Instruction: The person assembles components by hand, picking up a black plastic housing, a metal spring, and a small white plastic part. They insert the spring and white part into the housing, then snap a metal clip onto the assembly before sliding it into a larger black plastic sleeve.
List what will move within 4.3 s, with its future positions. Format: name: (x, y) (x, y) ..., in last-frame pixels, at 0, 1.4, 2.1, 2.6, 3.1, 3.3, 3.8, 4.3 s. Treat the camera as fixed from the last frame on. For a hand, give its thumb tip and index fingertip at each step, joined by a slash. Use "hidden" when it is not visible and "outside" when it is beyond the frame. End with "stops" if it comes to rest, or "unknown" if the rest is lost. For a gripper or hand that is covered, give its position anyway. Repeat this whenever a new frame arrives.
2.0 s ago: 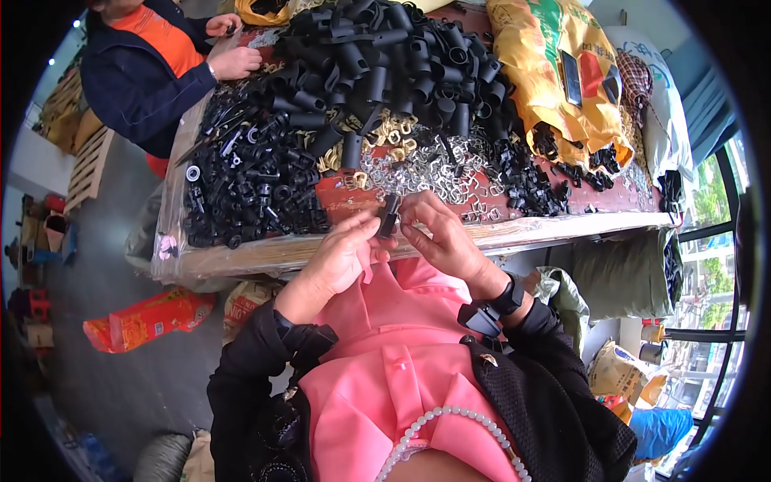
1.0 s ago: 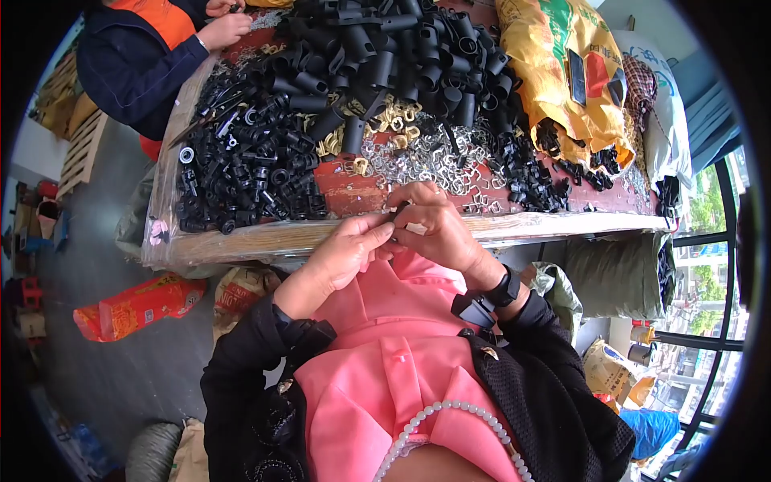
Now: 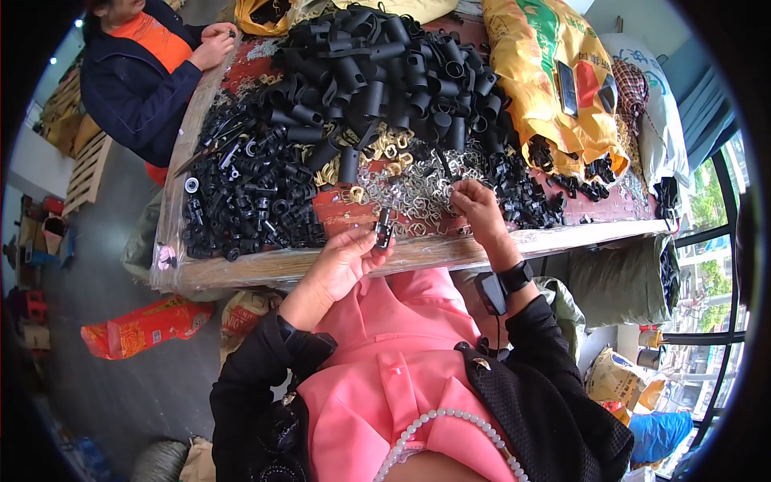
black plastic inner housing: (383, 229) (388, 229) (391, 240) (359, 232) (347, 213) (360, 215) (367, 221) (376, 232)
brass-coloured clip: (355, 193) (355, 193) (355, 193) (355, 193) (367, 217) (379, 223) (396, 232) (381, 242)
silver metal clip: (453, 189) (405, 234) (392, 242) (362, 234) hidden hidden hidden hidden
left hand: (371, 234)/(383, 232) (372, 237)/(384, 229) (381, 244)/(391, 240) (351, 241)/(361, 235) (340, 226)/(349, 217) (350, 228)/(359, 219) (358, 236)/(369, 224) (365, 243)/(376, 231)
right hand: (455, 190)/(452, 193) (409, 237)/(412, 234) (404, 246)/(403, 240) (374, 217)/(378, 211) (376, 207)/(373, 216) (389, 221)/(383, 227) (402, 236)/(404, 233) (386, 235)/(390, 238)

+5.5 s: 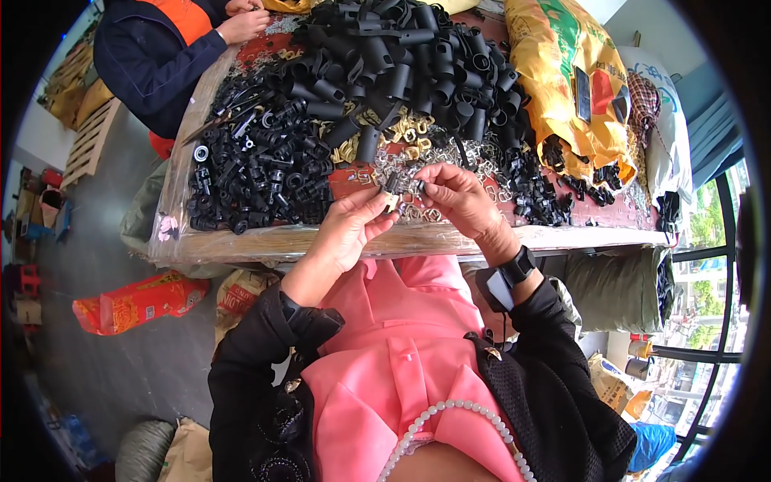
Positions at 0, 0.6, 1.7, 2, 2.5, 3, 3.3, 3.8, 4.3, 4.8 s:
black plastic inner housing: (392, 190) (399, 204) (360, 197) (345, 183) (375, 196) (376, 216) hidden hidden hidden hidden
black plastic tube sleeve: (367, 143) (367, 143) (369, 147) (390, 139) (421, 193) (402, 219) (401, 229) (415, 248) (521, 235) hidden
brass-coloured clip: (392, 201) (399, 216) (358, 204) (343, 190) (365, 204) hidden hidden hidden hidden hidden
small black plastic button: (418, 187) (404, 213) hidden hidden hidden hidden hidden hidden hidden hidden
left hand: (380, 196)/(389, 193) (392, 212)/(400, 204) (351, 195)/(358, 197) (334, 185)/(343, 183) (356, 193)/(365, 187) (375, 214)/(378, 201) (381, 220)/(388, 209) (398, 222)/(401, 206) (352, 209)/(341, 192) (336, 204)/(331, 202)
right hand: (429, 186)/(422, 178) (409, 218)/(407, 205) (381, 146)/(367, 130) (393, 151)/(387, 130) (431, 170)/(408, 175) (419, 201)/(403, 193) (417, 210)/(401, 198) (415, 280)/(383, 222) (530, 223)/(516, 206) (554, 276)/(558, 270)

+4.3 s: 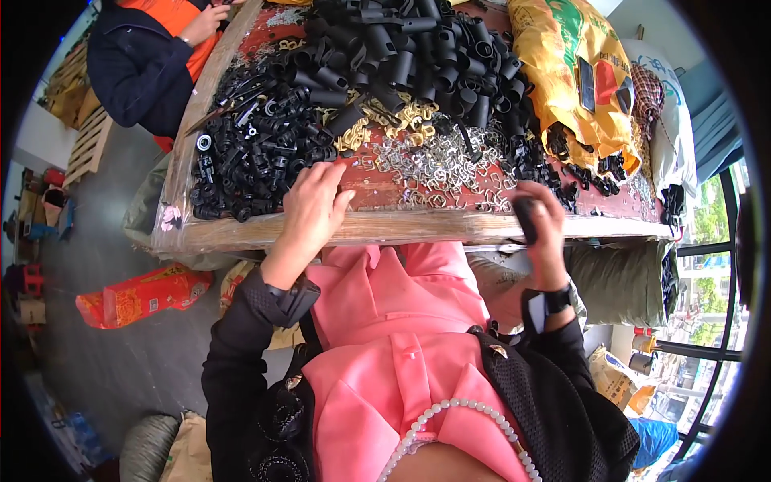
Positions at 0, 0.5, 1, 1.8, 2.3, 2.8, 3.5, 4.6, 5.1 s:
black plastic inner housing: hidden hidden (339, 194) (379, 201) (378, 198) (399, 205) (402, 208) (397, 191) (397, 190)
silver metal clip: hidden hidden hidden hidden hidden hidden hidden (448, 177) (408, 198)
left hand: (355, 194)/(344, 177) (339, 189)/(334, 188) (328, 194)/(347, 182) (392, 203)/(386, 197) (393, 203)/(391, 198) (386, 203)/(399, 197) (394, 213)/(406, 210) (384, 198)/(393, 198) (382, 198)/(389, 194)
right hand: (536, 207)/(520, 190) (559, 264)/(564, 258) (378, 184)/(372, 170) (400, 200)/(394, 207) (405, 200)/(399, 203) (412, 214)/(408, 204) (408, 222)/(409, 217) (457, 162)/(452, 167) (414, 199)/(411, 202)

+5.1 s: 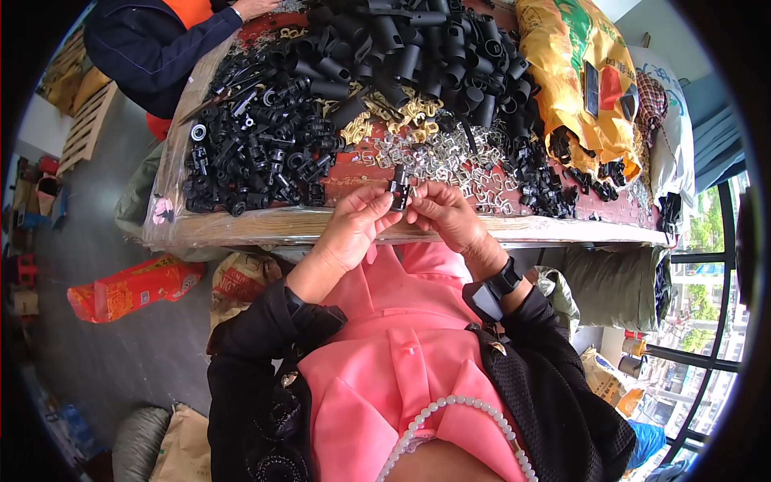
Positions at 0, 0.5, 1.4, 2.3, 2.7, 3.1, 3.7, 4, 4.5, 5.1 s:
black plastic inner housing: (399, 189) (398, 193) (406, 209) (371, 185) (371, 186) (386, 188) (405, 198) (403, 199) (379, 195) (399, 193)
brass-coloured clip: hidden hidden hidden hidden (430, 141) (432, 163) (408, 199) (402, 204) (381, 200) (400, 202)
silver metal clip: (410, 198) (410, 200) (408, 216) (374, 190) hidden hidden hidden hidden hidden hidden
left hand: (383, 196)/(390, 193) (381, 198)/(389, 195) (392, 215)/(403, 210) (363, 194)/(371, 189) (364, 194)/(371, 190) (381, 197)/(385, 192) (391, 207)/(400, 198) (389, 207)/(399, 198) (374, 197)/(383, 197) (391, 199)/(399, 193)
right hand: (416, 199)/(412, 202) (419, 199)/(418, 203) (417, 217)/(424, 215) (441, 157)/(440, 145) (424, 143)/(428, 138) (433, 162)/(436, 163) (419, 190)/(412, 195) (409, 199)/(408, 198) (485, 177)/(485, 164) (458, 183)/(456, 171)

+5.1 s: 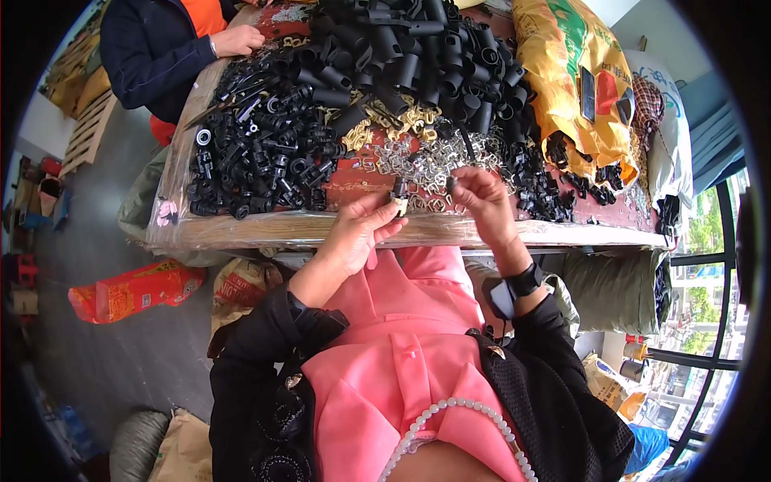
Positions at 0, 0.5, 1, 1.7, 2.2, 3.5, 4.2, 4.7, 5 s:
black plastic inner housing: (399, 198) (411, 203) (412, 212) (413, 208) (416, 220) (408, 209) (402, 210) (402, 223) (401, 224)
black plastic tube sleeve: hidden hidden hidden hidden hidden (447, 210) (457, 205) (436, 224) (435, 226)
small black plastic button: (452, 184) (415, 208) (419, 213) (416, 214) hidden hidden hidden hidden hidden
left hand: (391, 204)/(399, 198) (401, 209)/(409, 200) (403, 215)/(414, 209) (400, 211)/(413, 206) (403, 213)/(416, 215) (400, 205)/(409, 198) (395, 213)/(398, 200) (403, 226)/(407, 214) (401, 223)/(404, 215)
right hand: (457, 189)/(455, 177) (413, 221)/(419, 199) (419, 217)/(426, 204) (418, 219)/(416, 202) (416, 222)/(418, 205) (442, 224)/(434, 202) (451, 219)/(453, 200) (430, 239)/(427, 224) (433, 245)/(428, 226)

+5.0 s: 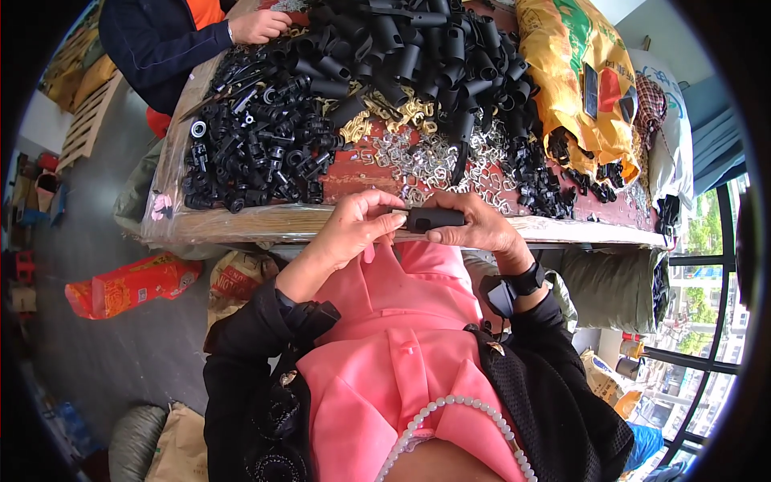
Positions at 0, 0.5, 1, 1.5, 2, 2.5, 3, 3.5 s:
black plastic tube sleeve: (435, 221) (429, 225) (420, 220) (423, 220) (424, 225) (428, 231) (422, 238) hidden
left hand: (400, 218)/(403, 210) (399, 220)/(400, 216) (389, 208)/(392, 207) (396, 211)/(399, 207) (401, 212)/(400, 192) (389, 193)/(398, 186) (422, 208)/(431, 154) (343, 156)/(338, 138)
right hand: (432, 240)/(427, 220) (424, 232)/(418, 227) (413, 231)/(413, 219) (419, 227)/(415, 221) (435, 249)/(409, 189) (430, 273)/(401, 211) (408, 269)/(401, 227) (533, 289)/(535, 279)

